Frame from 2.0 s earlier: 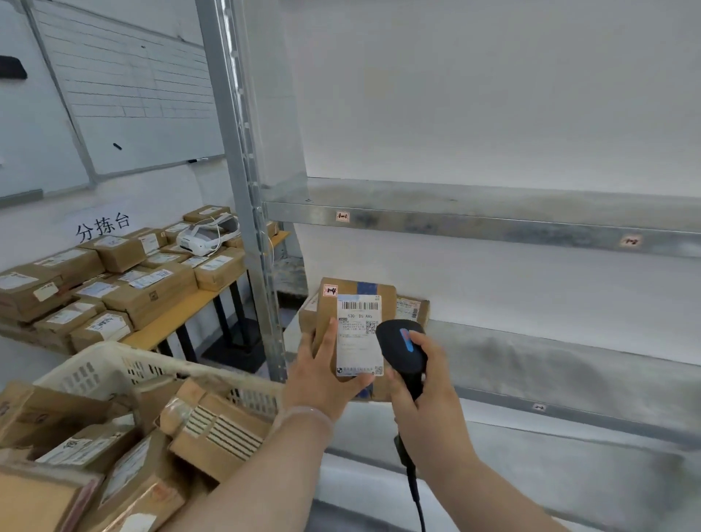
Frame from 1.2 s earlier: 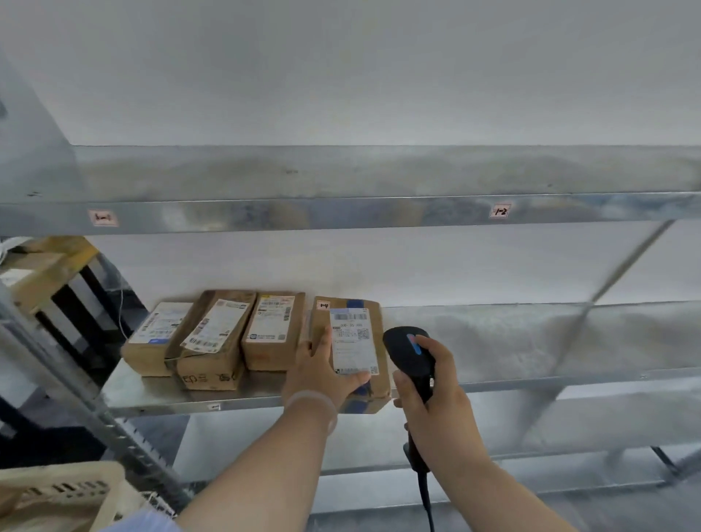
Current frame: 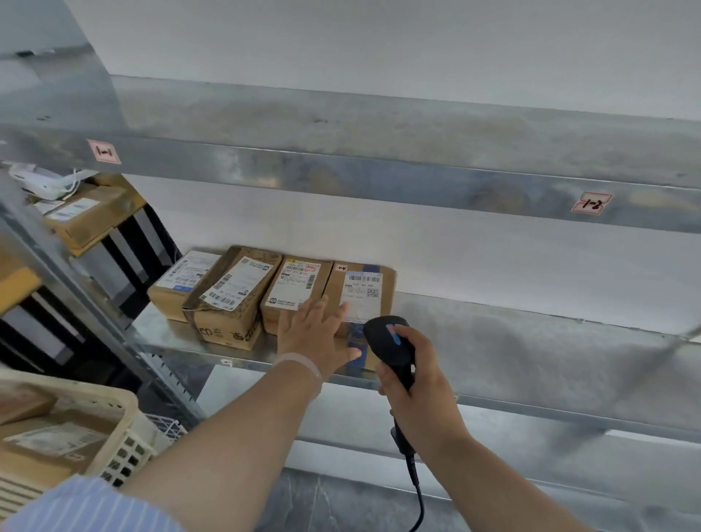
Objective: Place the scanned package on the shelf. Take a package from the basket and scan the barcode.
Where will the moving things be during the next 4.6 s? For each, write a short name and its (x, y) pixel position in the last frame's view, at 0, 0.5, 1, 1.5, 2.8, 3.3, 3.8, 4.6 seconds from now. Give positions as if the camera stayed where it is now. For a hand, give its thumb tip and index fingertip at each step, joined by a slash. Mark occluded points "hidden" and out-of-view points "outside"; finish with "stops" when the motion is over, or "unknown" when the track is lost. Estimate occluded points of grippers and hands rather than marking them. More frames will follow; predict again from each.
black handheld barcode scanner: (390, 344) (187, 383) outside outside outside (159, 410) (146, 391) outside
box with red-printed tape and handwritten Chinese label: outside outside outside outside outside (113, 429) (110, 401) outside
left hand: (358, 342)/(344, 295) (175, 394)/(137, 348) outside outside outside (106, 449)/(65, 388) (104, 416)/(49, 362) (2, 390)/outside
right hand: (379, 365)/(393, 333) (186, 415)/(173, 370) outside outside outside (149, 430)/(171, 376) (143, 420)/(157, 363) outside

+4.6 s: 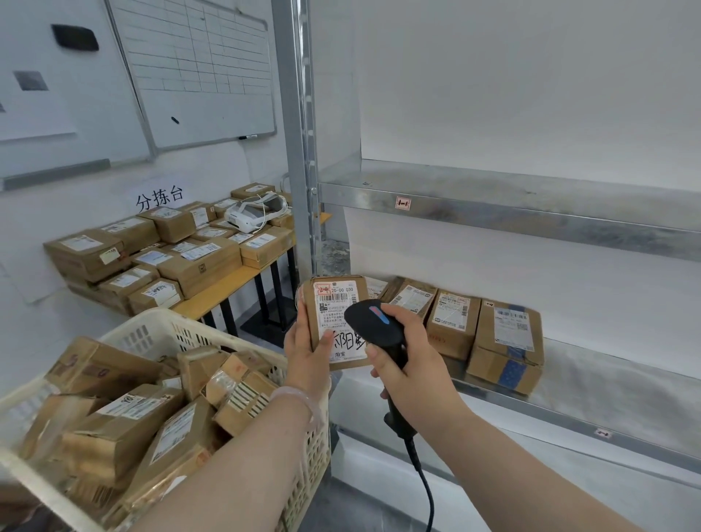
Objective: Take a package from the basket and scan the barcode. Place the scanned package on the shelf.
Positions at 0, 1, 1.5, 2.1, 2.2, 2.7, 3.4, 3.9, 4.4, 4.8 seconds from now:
black handheld barcode scanner: (377, 328) (374, 326) (442, 354) (643, 413) (680, 411) (660, 394) (650, 381) (649, 379) (625, 369) (489, 352)
box with red-printed tape and handwritten Chinese label: (337, 321) (334, 321) (391, 333) (563, 381) (594, 382) (590, 384) (578, 371) (576, 358) (571, 354) (571, 354)
left hand: (328, 331)/(302, 301) (322, 331)/(295, 301) (379, 333)/(360, 303) (555, 379)/(545, 363) (594, 394)/(577, 362) (593, 385)/(566, 362) (581, 390)/(565, 360) (586, 396)/(585, 360) (576, 377)/(564, 342) (449, 368)/(428, 337)
right hand: (367, 348)/(378, 309) (363, 334)/(381, 306) (423, 368)/(451, 339) (617, 421)/(659, 399) (654, 418)/(699, 397) (645, 403)/(670, 381) (639, 391)/(660, 370) (637, 391)/(658, 369) (610, 382)/(638, 357) (479, 368)/(491, 337)

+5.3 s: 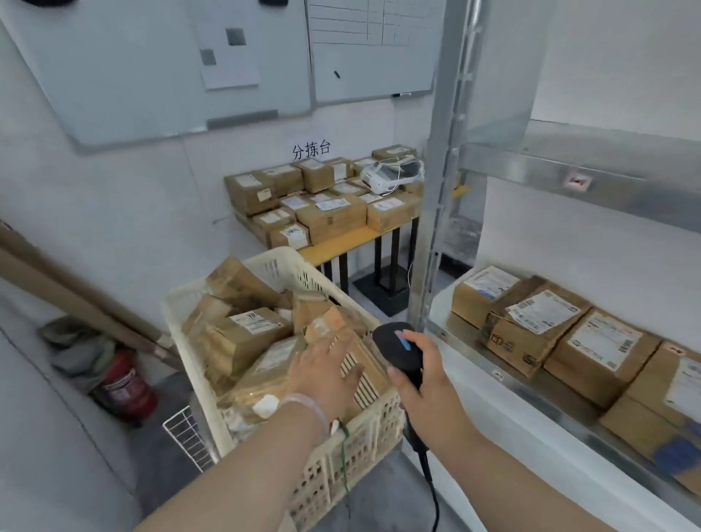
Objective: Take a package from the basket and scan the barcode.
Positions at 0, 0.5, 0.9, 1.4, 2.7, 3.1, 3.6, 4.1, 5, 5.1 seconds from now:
black handheld barcode scanner: (399, 350) (361, 309) (359, 298) (360, 294) (500, 433) (604, 489) (653, 501) (646, 490) (561, 474) (558, 481)
small cardboard box with clear tape: (326, 325) (330, 325) (335, 326) (337, 323) (415, 415) (499, 450) (519, 424) (523, 426) (488, 332) (489, 332)
left hand: (359, 359)/(347, 326) (326, 328)/(322, 303) (329, 317)/(320, 303) (348, 313)/(328, 307) (390, 467)/(402, 409) (500, 494)/(487, 378) (503, 459)/(472, 341) (499, 478)/(495, 362) (463, 378)/(463, 284) (463, 376)/(462, 283)
right hand: (391, 369)/(397, 336) (352, 322)/(362, 295) (351, 306)/(359, 282) (353, 302)/(360, 278) (479, 405)/(521, 406) (555, 463)/(634, 457) (568, 486)/(697, 488) (573, 498)/(684, 484) (515, 473)/(582, 449) (512, 478)/(579, 467)

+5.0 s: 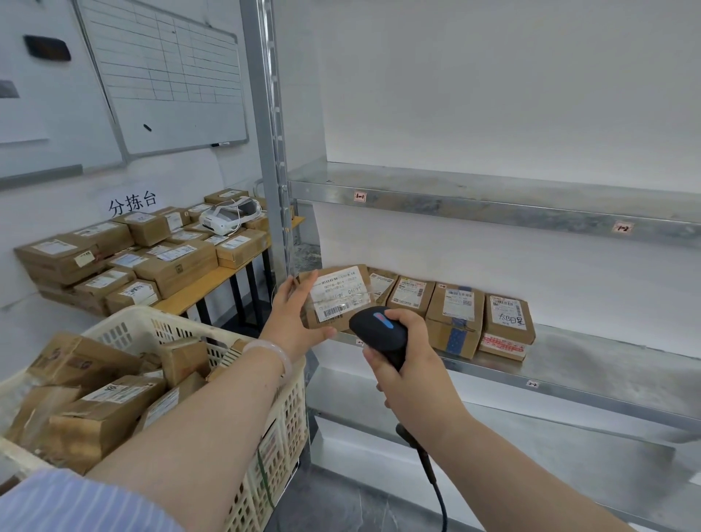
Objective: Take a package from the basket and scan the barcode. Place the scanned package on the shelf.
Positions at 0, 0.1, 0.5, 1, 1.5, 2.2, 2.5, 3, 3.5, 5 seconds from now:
black handheld barcode scanner: (380, 333) (378, 335) (381, 343) (376, 346) (438, 357) (655, 363) (659, 369) (647, 364) (644, 357) (397, 333)
small cardboard box with clear tape: (337, 297) (338, 297) (337, 299) (341, 301) (395, 316) (568, 345) (560, 351) (559, 355) (551, 341) (551, 341)
left hand: (331, 331)/(313, 271) (331, 330)/(313, 270) (328, 331)/(311, 272) (330, 333)/(316, 273) (392, 343)/(370, 291) (585, 355)/(529, 321) (586, 361)/(526, 339) (581, 386)/(540, 346) (580, 389)/(559, 352) (363, 344)/(342, 316)
right hand: (364, 348)/(383, 315) (363, 350)/(381, 319) (364, 357)/(382, 328) (360, 359)/(379, 328) (419, 374)/(445, 340) (638, 377)/(666, 350) (645, 385)/(667, 358) (635, 380)/(656, 354) (630, 373)/(653, 347) (389, 351)/(400, 319)

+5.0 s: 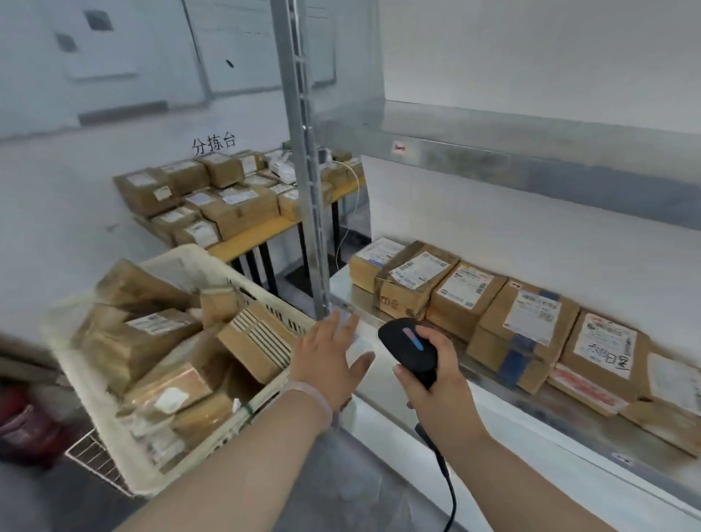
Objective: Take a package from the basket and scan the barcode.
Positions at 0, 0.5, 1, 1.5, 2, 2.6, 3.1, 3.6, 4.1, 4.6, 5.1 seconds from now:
black handheld barcode scanner: (409, 348) (241, 315) (216, 318) (215, 322) (222, 331) (279, 374) (222, 364) (194, 370) (197, 380) (287, 406) outside
large flat cardboard box with orange-logo label: (177, 378) (177, 378) (187, 364) (186, 357) (173, 334) (201, 349) (194, 322) (187, 311) (187, 314) (251, 322) (503, 423)
left hand: (370, 346)/(353, 304) (205, 340)/(195, 313) (186, 357)/(162, 348) (181, 356)/(169, 340) (179, 365)/(143, 320) (230, 397)/(165, 338) (227, 372)/(159, 307) (221, 359)/(153, 294) (219, 361)/(156, 297) (275, 370)/(226, 301) (498, 486)/(465, 372)
right hand: (395, 367)/(414, 331) (235, 336)/(240, 301) (209, 338)/(216, 303) (209, 340)/(217, 307) (213, 352)/(223, 315) (267, 403)/(278, 357) (199, 386)/(219, 330) (176, 382)/(189, 336) (180, 392)/(197, 349) (261, 424)/(294, 380) outside

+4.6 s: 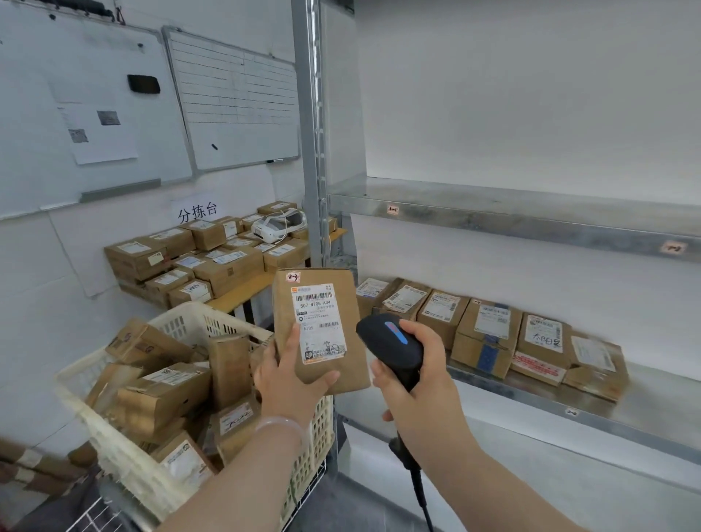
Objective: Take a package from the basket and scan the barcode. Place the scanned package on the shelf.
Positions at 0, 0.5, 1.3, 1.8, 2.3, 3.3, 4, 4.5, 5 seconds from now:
black handheld barcode scanner: (391, 346) (575, 420) outside outside outside (419, 375) (288, 362) (267, 362) (263, 360)
large flat cardboard box with orange-logo label: (320, 330) (494, 371) outside (691, 398) (685, 388) hidden hidden hidden hidden
left hand: (333, 369)/(292, 321) (500, 414)/(464, 348) outside/(679, 385) outside/(643, 371) (697, 419)/(645, 378) (364, 387)/(332, 359) (234, 406)/(205, 400) (247, 415)/(224, 417) (247, 415)/(221, 414)
right hand: (371, 365)/(398, 325) (546, 438)/(592, 408) outside outside outside (410, 400)/(428, 362) (284, 382)/(289, 348) (265, 380)/(265, 349) (261, 377)/(264, 346)

